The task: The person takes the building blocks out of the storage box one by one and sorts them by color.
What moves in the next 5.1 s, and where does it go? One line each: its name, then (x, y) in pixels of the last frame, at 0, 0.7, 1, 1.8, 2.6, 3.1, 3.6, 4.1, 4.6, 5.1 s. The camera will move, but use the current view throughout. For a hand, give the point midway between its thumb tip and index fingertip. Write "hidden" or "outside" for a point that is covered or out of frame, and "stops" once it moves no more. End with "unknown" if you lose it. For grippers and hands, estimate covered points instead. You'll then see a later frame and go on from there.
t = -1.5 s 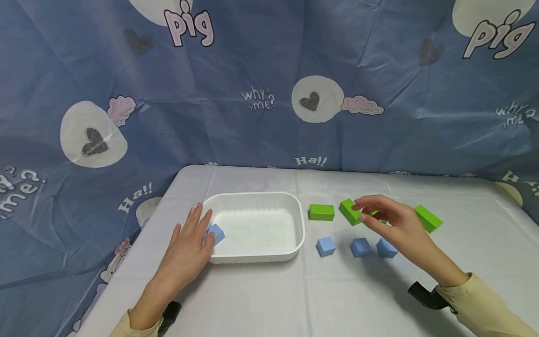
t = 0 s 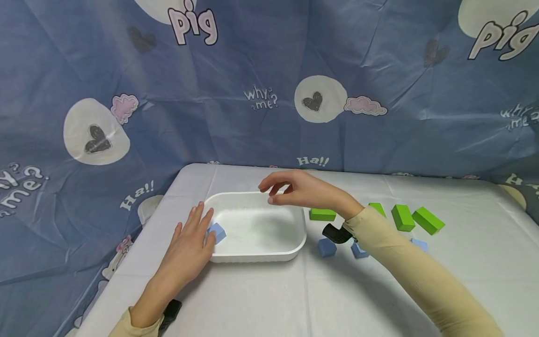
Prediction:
light blue cube block: (217, 233) (217, 233) (217, 233) (216, 232) (226, 221) (232, 214) (237, 207) (254, 204) (277, 199) (303, 197)
right hand: (259, 197) (226, 209) (218, 220) (211, 232) (222, 221) (228, 215) (233, 209) (249, 205) (273, 201) (300, 199)

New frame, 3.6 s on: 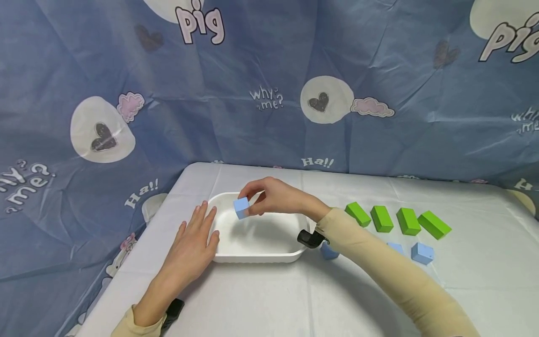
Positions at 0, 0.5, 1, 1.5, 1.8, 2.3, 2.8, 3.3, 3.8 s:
light blue cube block: (242, 208) (258, 205) (282, 201) (308, 199) (328, 200) (373, 203) (411, 213) (447, 232) hidden
right hand: (237, 209) (254, 206) (278, 202) (305, 201) (325, 201) (368, 203) (408, 215) (442, 232) unknown

